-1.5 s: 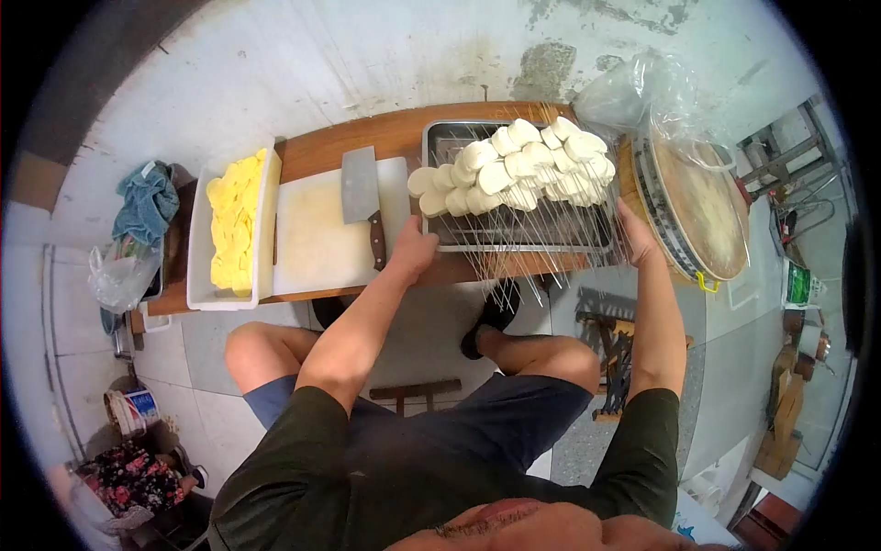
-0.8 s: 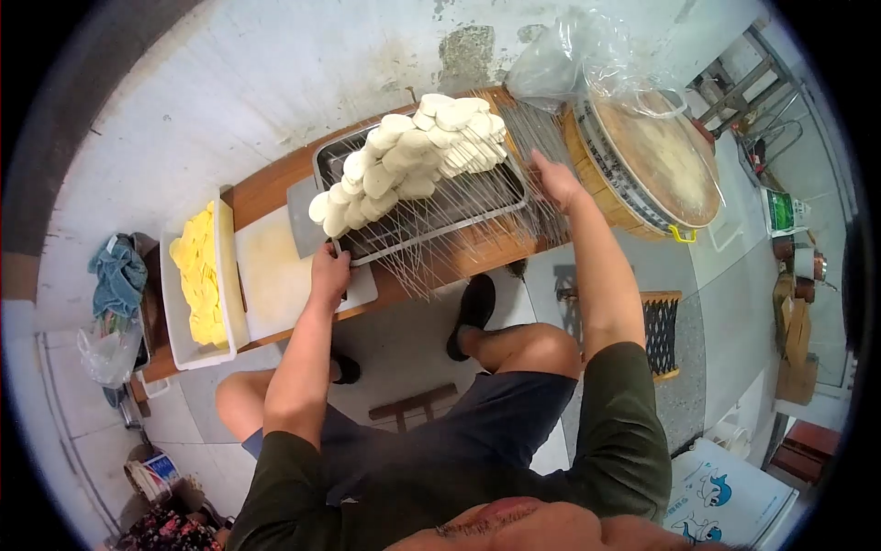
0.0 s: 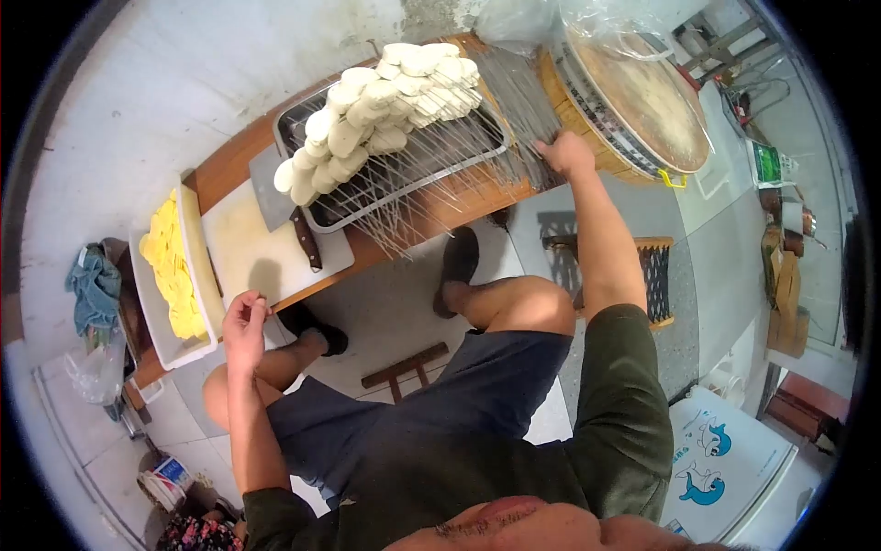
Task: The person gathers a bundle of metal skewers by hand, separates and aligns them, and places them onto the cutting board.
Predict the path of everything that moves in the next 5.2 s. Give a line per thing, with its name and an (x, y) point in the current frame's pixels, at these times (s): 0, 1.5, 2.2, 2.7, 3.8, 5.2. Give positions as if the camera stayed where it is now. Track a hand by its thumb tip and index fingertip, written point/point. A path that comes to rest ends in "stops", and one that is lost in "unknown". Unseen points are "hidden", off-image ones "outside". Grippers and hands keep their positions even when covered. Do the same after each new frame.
bundle of metal skewers: (529, 127) (581, 125) (170, 255) (239, 247) (284, 383) (286, 350)
left hand: (261, 298)/(262, 293) (215, 331)/(207, 328) (190, 270)/(202, 271) (233, 255)/(242, 251) (315, 424)/(329, 415) (331, 399)/(346, 401)
right hand: (543, 145)/(559, 145) (598, 148)/(596, 154) (244, 296)/(250, 287) (240, 289)/(240, 273) (269, 396)/(270, 383) (269, 355)/(278, 359)

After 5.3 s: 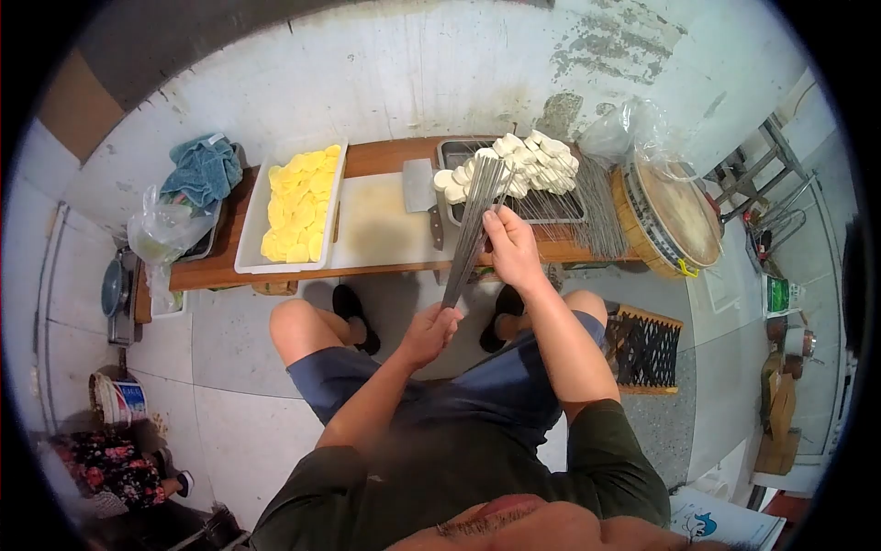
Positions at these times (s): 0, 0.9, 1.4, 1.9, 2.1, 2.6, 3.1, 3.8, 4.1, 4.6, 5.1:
bundle of metal skewers: (471, 234) (453, 232) (436, 212) (389, 161) (401, 155) (403, 162) (392, 156) (461, 168) (465, 162) (446, 150) (417, 143)
left hand: (451, 310)/(459, 318) (444, 306)/(450, 313) (432, 288)/(437, 295) (394, 220)/(398, 231) (400, 210)/(404, 224) (404, 208)/(418, 210) (399, 197)/(414, 198) (445, 230)/(446, 247) (447, 217)/(453, 234) (428, 211)/(436, 221) (405, 206)/(410, 212)
right hand: (487, 214)/(479, 227) (479, 211)/(476, 217) (465, 191)/(464, 198) (528, 109)/(519, 105) (456, 168)/(453, 162) (415, 224)/(405, 202) (402, 233)/(398, 190) (470, 151)/(454, 156) (467, 149)/(456, 156) (450, 141)/(437, 143) (435, 141)/(429, 141)

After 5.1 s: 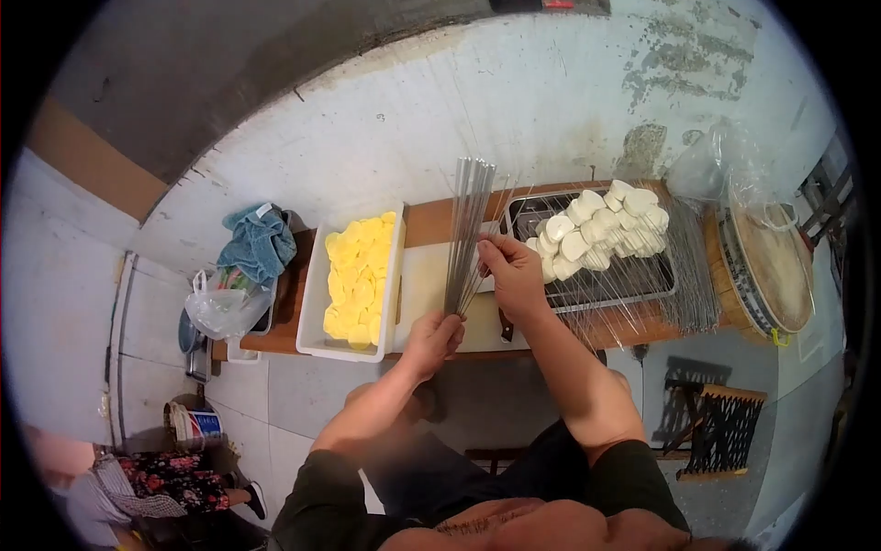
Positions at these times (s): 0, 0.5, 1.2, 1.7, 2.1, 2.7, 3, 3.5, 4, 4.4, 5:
right hand: (483, 245)/(477, 242) (493, 243)/(502, 238) (485, 243)/(492, 216) (485, 235)/(493, 237) (484, 236)/(493, 237) (489, 232)/(493, 228) (492, 231)/(496, 225) (490, 228)/(495, 229) (494, 227)/(498, 228) (494, 228)/(496, 225) (489, 228)/(495, 216)

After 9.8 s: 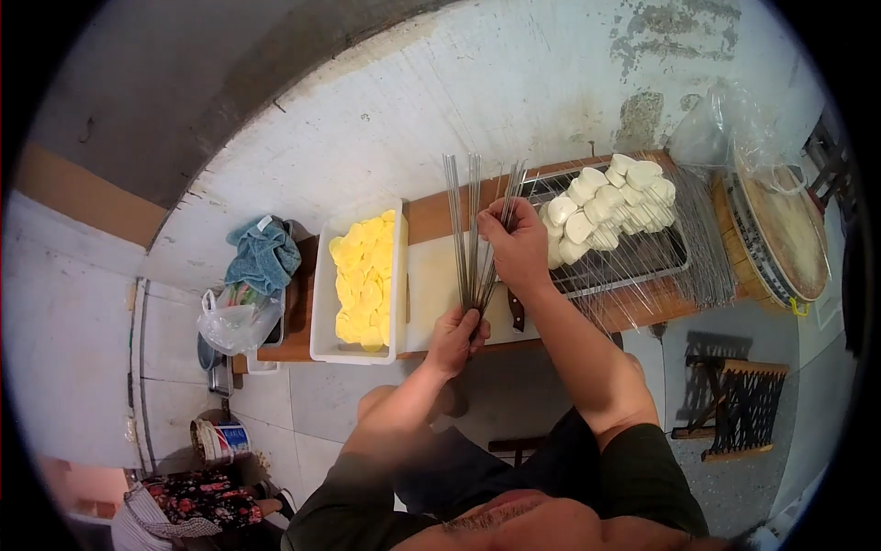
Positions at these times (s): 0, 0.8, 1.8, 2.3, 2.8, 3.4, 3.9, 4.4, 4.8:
right hand: (483, 216)/(490, 213) (487, 216)/(494, 210) (486, 214)/(488, 201) (484, 214)/(490, 211) (483, 218)/(491, 216) (486, 214)/(490, 211) (492, 213)/(494, 209) (489, 213)/(494, 193) (489, 213)/(489, 203)

